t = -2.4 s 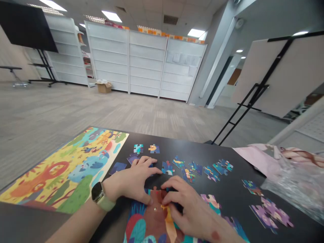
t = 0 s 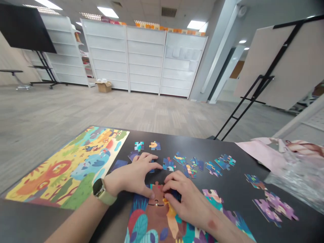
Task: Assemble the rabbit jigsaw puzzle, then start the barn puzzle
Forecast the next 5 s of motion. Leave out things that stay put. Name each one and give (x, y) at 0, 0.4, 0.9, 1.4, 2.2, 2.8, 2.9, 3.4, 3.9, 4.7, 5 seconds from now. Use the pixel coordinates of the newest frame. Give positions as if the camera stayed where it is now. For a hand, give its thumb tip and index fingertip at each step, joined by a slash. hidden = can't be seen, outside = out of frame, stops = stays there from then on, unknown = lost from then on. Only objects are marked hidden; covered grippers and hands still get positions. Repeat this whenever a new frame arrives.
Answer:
pink puzzle piece: (287, 209) (287, 209) (287, 209) (287, 209) (287, 209) (287, 209) (285, 211) (274, 202) (284, 200) stops
pink and purple puzzle piece: (274, 200) (274, 200) (274, 200) (274, 200) (274, 200) (274, 200) (274, 200) (274, 200) (267, 198) stops
left hand: (154, 199)/(164, 170) (153, 172)/(159, 160) (151, 194)/(161, 166) (151, 208)/(163, 170) (149, 162)/(153, 158) (149, 161)/(151, 158) (150, 161)/(151, 158) (150, 161)/(153, 160) (137, 152)/(144, 148) (158, 153)/(158, 146) (157, 152)/(159, 144)
right hand: (169, 193)/(162, 195) (168, 197)/(160, 197) (167, 203)/(160, 203) (165, 199)/(160, 201) (323, 242)/(308, 222) (302, 234)/(289, 209) (289, 222)/(278, 206) (275, 213)/(266, 199) (269, 207)/(263, 197) stops

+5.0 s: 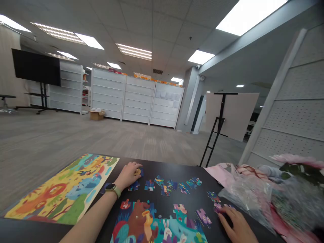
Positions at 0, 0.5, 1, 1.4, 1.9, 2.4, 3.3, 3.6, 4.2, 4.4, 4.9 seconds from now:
blue puzzle piece with spiky plant: (149, 185) (149, 184) (148, 185) (149, 185) (160, 208) (160, 209) (156, 209) (157, 210) (157, 210) stops
left hand: (140, 174)/(143, 167) (150, 191)/(154, 178) (150, 189)/(154, 182) (153, 189)/(154, 183) (164, 203)/(165, 202) (165, 206)/(165, 205) (162, 211)/(161, 204) (160, 207)/(161, 205) (151, 231)/(158, 206) (148, 227)/(156, 204) (148, 227)/(156, 204)
right hand: (220, 216)/(219, 210) (219, 215)/(219, 211) (220, 215)/(218, 211) (220, 215)/(219, 212) (220, 215)/(218, 211) (219, 215)/(218, 211) (219, 215)/(218, 211) (220, 215)/(218, 212) (226, 215)/(220, 215) (224, 215)/(219, 214) (229, 217)/(224, 202)

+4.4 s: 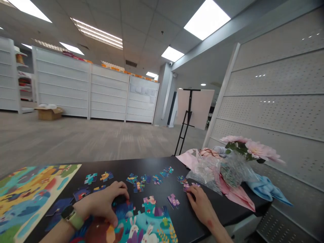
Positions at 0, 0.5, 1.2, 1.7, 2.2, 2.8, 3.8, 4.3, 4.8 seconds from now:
navy puzzle piece with yellow marks: (100, 189) (100, 189) (100, 189) (100, 189) (101, 189) (138, 201) (117, 187) stops
plain dark blue puzzle piece: (60, 206) (60, 206) (60, 206) (60, 206) (60, 206) (60, 206) (60, 206) (60, 206) (69, 199)
pink and purple puzzle piece: (187, 188) (185, 191) (184, 197) stops
indigo puzzle piece with red mark: (82, 194) (82, 194) (82, 194) (82, 194) (82, 194) (82, 194) (86, 192) (90, 187) (90, 187)
left hand: (117, 230)/(128, 203) (117, 230)/(127, 203) (115, 189)/(119, 188) (89, 183)/(102, 176) (98, 196)/(105, 184) (135, 200)/(137, 197) (89, 187)/(88, 184) (76, 191)/(78, 183) (65, 210)/(71, 197)
right hand: (190, 192)/(186, 193) (193, 193)/(190, 181) (185, 194)/(183, 189) stops

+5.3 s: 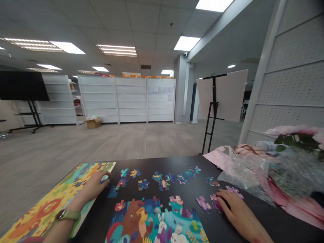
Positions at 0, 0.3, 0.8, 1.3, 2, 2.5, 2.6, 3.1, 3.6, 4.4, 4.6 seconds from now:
blue puzzle piece with pink-orange figure: (165, 185) (165, 185) (165, 185) (164, 190) (165, 205) (165, 206) (164, 201) (164, 191) stops
navy puzzle piece with green marks: (171, 178) (171, 178) (171, 178) (171, 178) (171, 178) (171, 178) (171, 178) (171, 178) (169, 184) (164, 200) (163, 202)
blue puzzle piece with orange animal: (135, 173) (135, 173) (139, 179) stops
left hand: (111, 180)/(113, 177) (134, 177)/(136, 171) (137, 182)/(141, 178) stops
right hand: (218, 200)/(215, 196) (218, 201)/(216, 196) (198, 187)/(195, 185) (170, 192)/(165, 190) (172, 209)/(166, 205) (171, 207)/(165, 204) (170, 201)/(164, 198) (174, 181)/(170, 175) (171, 190)/(164, 181) (172, 206)/(164, 197) (171, 211)/(164, 201)

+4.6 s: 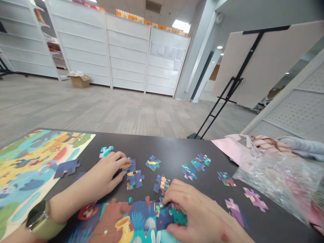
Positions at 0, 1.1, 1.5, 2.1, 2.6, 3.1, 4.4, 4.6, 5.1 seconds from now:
navy puzzle piece with green marks: (164, 215) (179, 169) (179, 169) (179, 169) (179, 169) (169, 171) (160, 179) stops
blue multicolored patterned puzzle piece: (189, 171) (189, 171) (189, 171) (189, 171) (189, 171) (178, 177) (171, 178) stops
teal leafy puzzle piece: (198, 165) (197, 165) (197, 165) (196, 172) (196, 173) (200, 170) stops
pink puzzle piece: (256, 199) (256, 199) (256, 199) (256, 199) (256, 199) (256, 199) (256, 199) (256, 202) (256, 209)
right hand: (174, 231)/(164, 212) (198, 162)/(189, 157) (207, 171)/(197, 163) (201, 178)/(199, 171) (199, 179)/(199, 174) (181, 178)/(172, 170) (268, 204)/(255, 189) (264, 211)/(254, 197) (259, 216)/(249, 206)

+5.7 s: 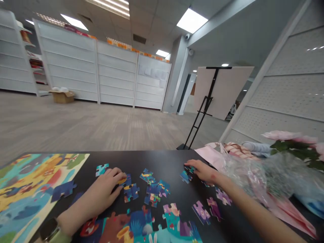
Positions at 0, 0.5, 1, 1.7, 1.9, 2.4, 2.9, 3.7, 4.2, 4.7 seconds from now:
navy and turquoise puzzle piece: (189, 168) (165, 181) (157, 197) (158, 210) (157, 211) (158, 209) (158, 212) (157, 215) (158, 215) hidden
right hand: (196, 174)/(185, 166) (166, 182)/(164, 176) (159, 193)/(156, 190) (164, 206)/(150, 203) (161, 205)/(150, 200) (159, 197)/(156, 191) (155, 204)/(155, 199) (159, 206)/(153, 208) (165, 227)/(151, 212) (177, 173)/(172, 171)

